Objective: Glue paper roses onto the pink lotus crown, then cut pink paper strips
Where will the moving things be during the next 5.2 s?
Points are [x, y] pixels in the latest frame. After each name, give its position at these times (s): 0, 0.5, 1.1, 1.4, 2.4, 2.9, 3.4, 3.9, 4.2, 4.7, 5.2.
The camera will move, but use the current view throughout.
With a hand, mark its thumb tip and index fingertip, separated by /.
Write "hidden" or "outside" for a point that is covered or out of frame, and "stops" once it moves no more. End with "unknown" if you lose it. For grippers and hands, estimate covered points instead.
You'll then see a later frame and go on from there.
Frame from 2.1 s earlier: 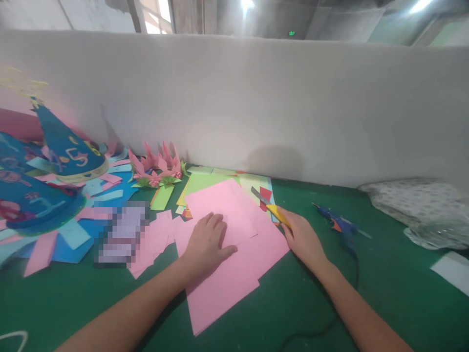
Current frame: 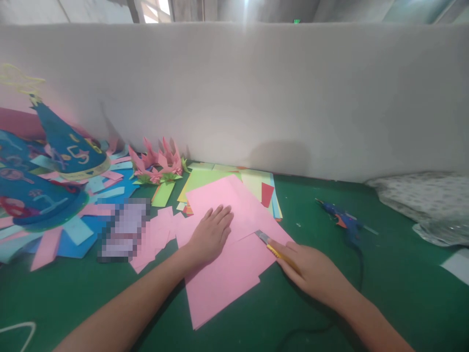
yellow utility knife: [278, 252] [280, 253] [272, 259] [271, 264] [274, 262] [267, 260] [266, 257] [260, 247] [257, 242] [251, 235] [247, 231]
small folded pink paper: [231, 215] [232, 214] [224, 227] [221, 228] [226, 233] [224, 229] stops
left hand: [229, 228]/[235, 215] [229, 229]/[235, 217] [257, 228]/[262, 221] [251, 238]/[254, 236] [238, 228]/[236, 218] [233, 246]/[238, 228] unknown
right hand: [281, 258]/[267, 244] [284, 258]/[269, 245] [279, 266]/[263, 251] [281, 275]/[263, 256] [281, 268]/[264, 252] [273, 265]/[256, 249] [274, 263]/[256, 248] [270, 254]/[255, 243] [265, 248]/[251, 236] [258, 240]/[245, 230] [251, 235]/[241, 226]

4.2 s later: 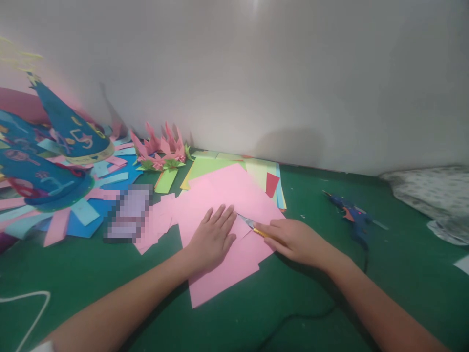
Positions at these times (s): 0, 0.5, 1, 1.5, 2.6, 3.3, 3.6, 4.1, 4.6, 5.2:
yellow utility knife: [259, 231] [253, 224] [250, 220] [243, 212] [229, 197] [228, 185] [255, 189] [262, 196] stops
small folded pink paper: [223, 217] [223, 216] [222, 216] [222, 216] [222, 218] [223, 218] [221, 220] [219, 231] [220, 238] [219, 238]
right hand: [267, 237]/[253, 225] [260, 229]/[247, 219] [253, 224]/[243, 215] [245, 216]/[236, 207] [230, 198]/[221, 193] [234, 191]/[228, 185] [258, 195]/[255, 183] [237, 236]/[235, 209] [254, 219]/[248, 207] [271, 202]/[267, 189]

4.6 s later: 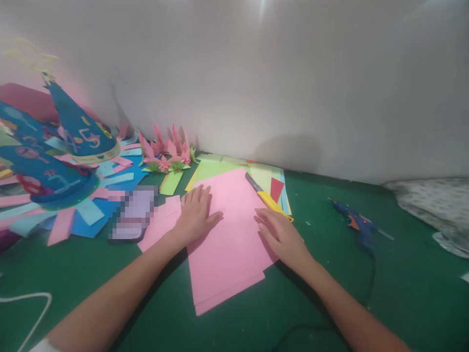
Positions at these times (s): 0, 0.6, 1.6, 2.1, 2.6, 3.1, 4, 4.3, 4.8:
yellow utility knife: [268, 200] [267, 199] [288, 202] stops
stack of pink half sheets: [224, 274] [224, 274] [224, 278] [228, 266] [228, 272] [225, 275] [227, 281] stops
large pink paper sheet: [244, 199] [244, 199] [246, 213] [283, 173] [237, 205] [238, 201] [229, 210] [247, 208] [255, 187]
large pink paper sheet: hidden hidden hidden hidden hidden hidden [228, 218] [243, 218] [226, 214]
left hand: [220, 213]/[211, 190] [218, 216]/[207, 188] [225, 232]/[223, 205] [216, 213]/[219, 213] [212, 215]/[219, 210] [215, 213]/[220, 205] [195, 184]/[210, 194] [207, 204]/[214, 203] [211, 201]/[217, 204]
right hand: [260, 225]/[254, 212] [276, 207]/[273, 194] [267, 214]/[269, 201] [313, 197]/[335, 184] [257, 239]/[242, 234] [271, 229]/[255, 223] [281, 247]/[267, 250] [285, 225]/[269, 221] [313, 193]/[317, 197]

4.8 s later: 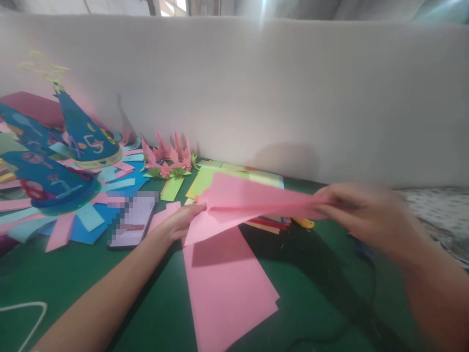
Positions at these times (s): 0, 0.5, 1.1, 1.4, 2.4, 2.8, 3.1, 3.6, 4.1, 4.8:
large pink paper sheet: [256, 196] [289, 160] [295, 154] [250, 169] [239, 184] stops
large pink paper sheet: [227, 221] [274, 272] [254, 290] [249, 289] [254, 270] [258, 264] [282, 255] [252, 255] [243, 250] [243, 247]
left hand: [211, 208]/[218, 211] [222, 226]/[222, 234] [226, 247]/[219, 257] [225, 250]/[212, 260] [214, 218]/[211, 220] [212, 209]/[208, 198] [221, 210]/[214, 197] [225, 211]/[228, 224] [227, 215]/[219, 219] [225, 213]/[212, 199]
right hand: [313, 202]/[317, 206] [322, 136]/[320, 134] [309, 137]/[304, 134] [257, 179]/[251, 174] [295, 229]/[280, 212] [288, 248]/[275, 208] unknown

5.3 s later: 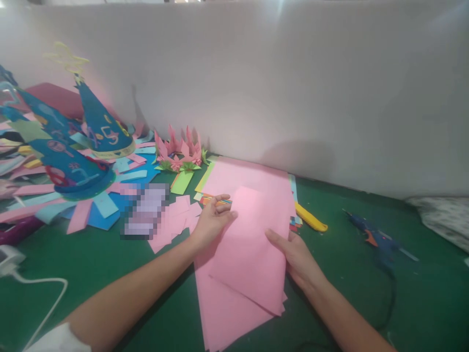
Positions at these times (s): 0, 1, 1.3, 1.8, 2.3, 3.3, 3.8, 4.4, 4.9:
large pink paper sheet: [251, 249] [250, 249] [250, 250] [235, 249] stops
left hand: [239, 212]/[229, 198] [240, 209]/[230, 218] [239, 209]/[230, 219] [229, 207]/[227, 212] [227, 210]/[229, 214] [217, 227]/[215, 228] [215, 225]/[215, 231] [216, 226]/[215, 234] [223, 230]/[219, 231]
right hand: [266, 229]/[261, 226] [265, 229]/[261, 226] [265, 230]/[260, 226] [252, 255]/[237, 236] [243, 269]/[226, 251] [242, 269]/[225, 252] [242, 269]/[224, 253] [241, 270]/[223, 252] [248, 253]/[237, 231]

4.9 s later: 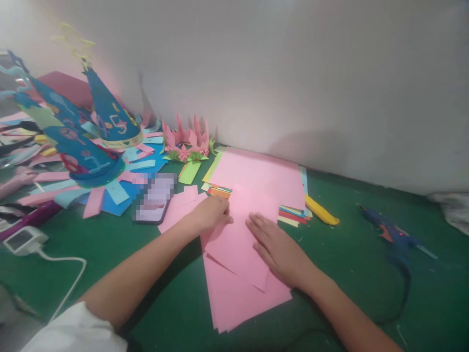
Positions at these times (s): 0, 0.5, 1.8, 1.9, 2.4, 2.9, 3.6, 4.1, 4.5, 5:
yellow utility knife: [318, 209] [318, 209] [318, 209] [318, 209] [318, 209] [318, 209] [331, 201] [335, 196] [309, 210] [311, 206]
large pink paper sheet: [244, 236] [242, 236] [249, 223] [248, 223] [249, 222] [247, 223] [237, 207] [239, 199] [234, 199] [235, 197]
left hand: [231, 220]/[227, 220] [230, 221]/[226, 221] [232, 205]/[237, 204] [233, 205]/[237, 204] [233, 205]/[237, 205] [236, 206]/[239, 206] [224, 185]/[225, 188] [216, 180]/[219, 178] [210, 179]/[215, 176] [214, 180]/[218, 175]
right hand: [255, 243]/[245, 221] [272, 226]/[267, 208] [258, 237]/[256, 226] [254, 241]/[259, 242] [234, 265]/[244, 266] [290, 212]/[297, 222] [335, 209]/[336, 195] [337, 207]/[339, 197] [326, 219]/[314, 212] [329, 218]/[318, 211]

